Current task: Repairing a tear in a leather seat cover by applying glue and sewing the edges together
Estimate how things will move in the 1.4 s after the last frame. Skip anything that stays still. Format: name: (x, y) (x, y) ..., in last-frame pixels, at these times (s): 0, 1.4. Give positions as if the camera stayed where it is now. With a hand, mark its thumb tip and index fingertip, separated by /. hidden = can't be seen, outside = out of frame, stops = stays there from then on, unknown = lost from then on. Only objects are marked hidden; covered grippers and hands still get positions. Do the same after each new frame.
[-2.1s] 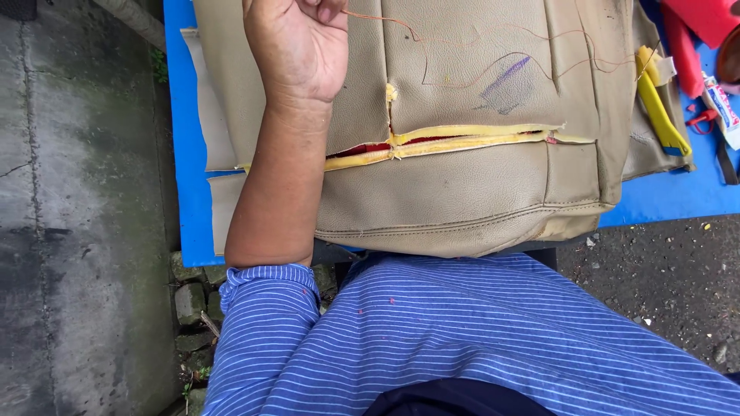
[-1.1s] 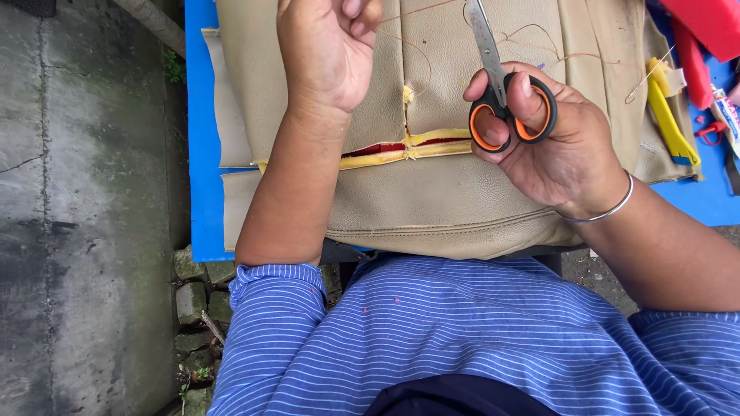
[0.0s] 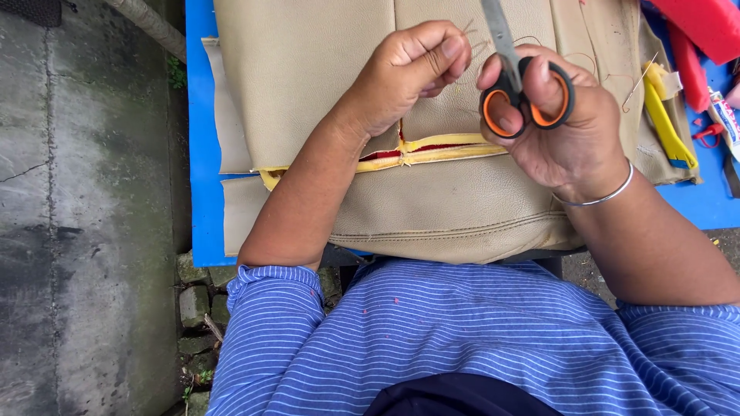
black and orange scissors: (513, 72) (637, 153)
reddish sewing thread: (491, 44) (569, 59)
right hand: (545, 62)/(488, 78) (668, 173)/(658, 151)

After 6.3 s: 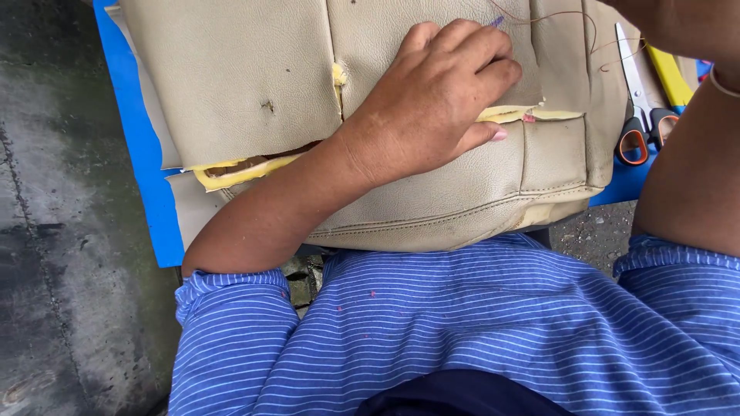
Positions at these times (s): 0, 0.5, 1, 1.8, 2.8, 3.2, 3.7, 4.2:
sewing needle: hidden (565, 159) (524, 152) (573, 121) (550, 116) (539, 111) (534, 108) (542, 116)
left hand: (502, 135)/(508, 78) (503, 99)/(495, 97) (502, 141)/(487, 109) (499, 138)/(511, 107) (500, 113)/(493, 110) (503, 114)/(495, 111) (502, 112)/(495, 107) (501, 108)/(496, 106)

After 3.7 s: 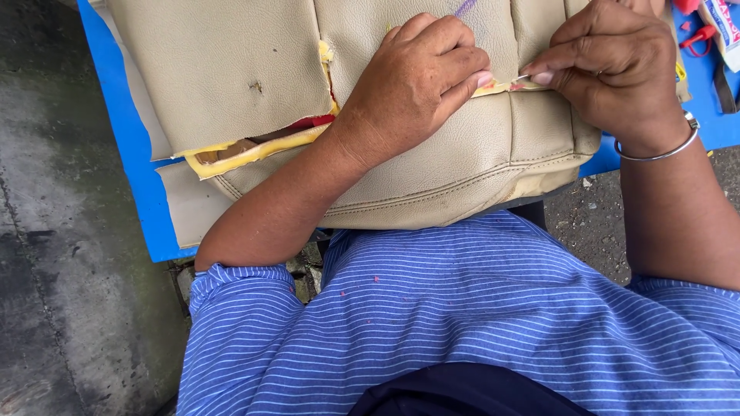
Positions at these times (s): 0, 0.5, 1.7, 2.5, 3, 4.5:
sewing needle: (521, 77) (529, 83) (481, 105) (556, 45) (521, 73) (507, 80)
left hand: (490, 77)/(483, 73) (489, 72)/(484, 72) (479, 69)/(471, 72) (485, 83)/(482, 77) (485, 85)/(475, 76) (462, 86)/(466, 74)
right hand: (522, 74)/(529, 71) (556, 48)/(543, 71) (497, 89)/(498, 85) (617, 22)/(574, 35) (552, 50)/(533, 65) (507, 76)/(516, 75)

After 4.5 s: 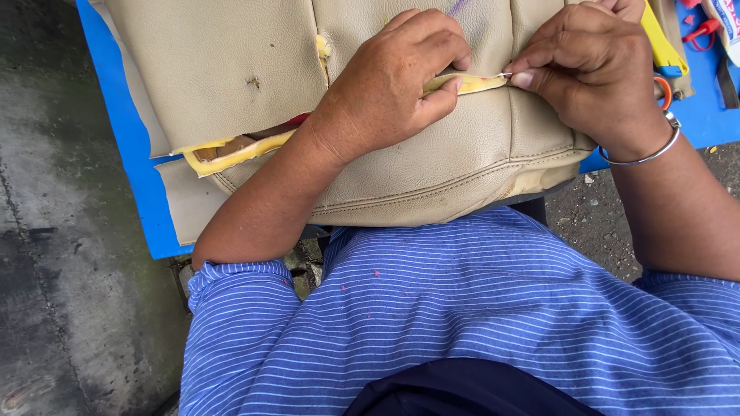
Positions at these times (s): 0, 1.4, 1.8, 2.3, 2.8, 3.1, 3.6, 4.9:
sewing needle: (504, 74) (501, 70) (497, 70) (484, 67) (478, 70) (486, 72) stops
left hand: (457, 80)/(461, 68) (460, 78)/(454, 72) (457, 75)/(459, 63) (460, 59)/(455, 64) (456, 60)/(456, 63) (448, 76)/(446, 64) (450, 71)/(450, 74) (451, 67)/(448, 75)
right hand: (504, 70)/(514, 69) (504, 64)/(511, 62) (500, 68)/(511, 65) (486, 65)/(494, 61) (479, 71)/(485, 66) (511, 78)/(498, 74) (504, 72)/(501, 69) (516, 84)/(499, 75)

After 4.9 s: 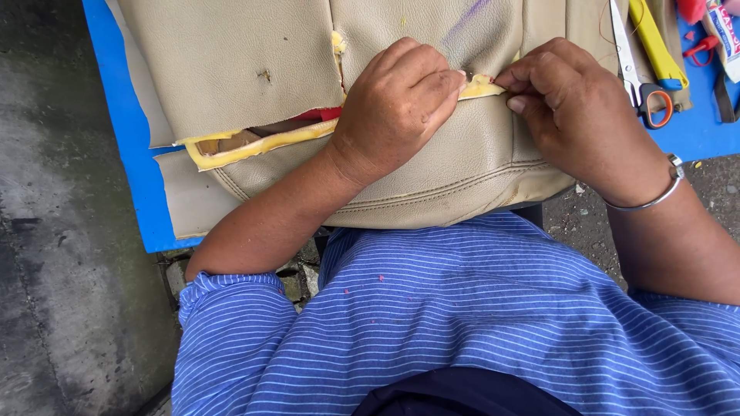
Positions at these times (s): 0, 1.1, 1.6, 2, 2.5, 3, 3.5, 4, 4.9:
sewing needle: (497, 84) (487, 80) (501, 93) (498, 90) (497, 92) (497, 91) (489, 84) (484, 76) (529, 101)
right hand: (521, 95)/(505, 85) (510, 91)/(501, 85) (524, 107)/(518, 95) (519, 96)/(511, 97) (506, 102)/(509, 97) (510, 98)/(510, 97) (504, 95)/(505, 94) (500, 85)/(498, 84) (560, 107)/(560, 112)

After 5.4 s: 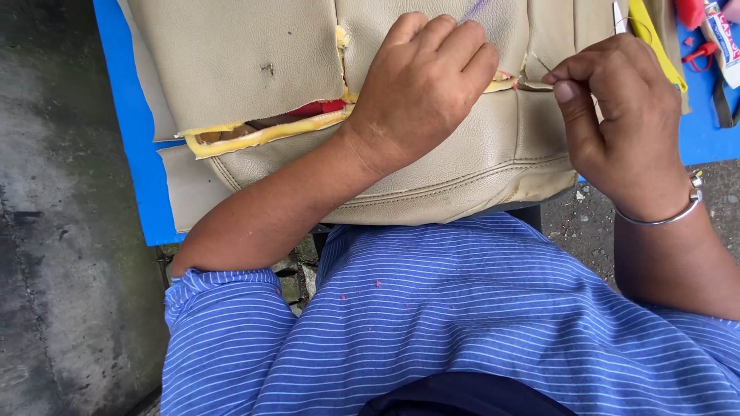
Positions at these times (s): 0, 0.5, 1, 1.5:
yellow utility knife: (653, 42) (653, 42) (653, 42) (683, 27)
left hand: (482, 48)/(470, 70) (480, 114)/(477, 74) stops
right hand: (566, 75)/(555, 77) outside (688, 40)/(691, 29) (691, 53)/(701, 30)

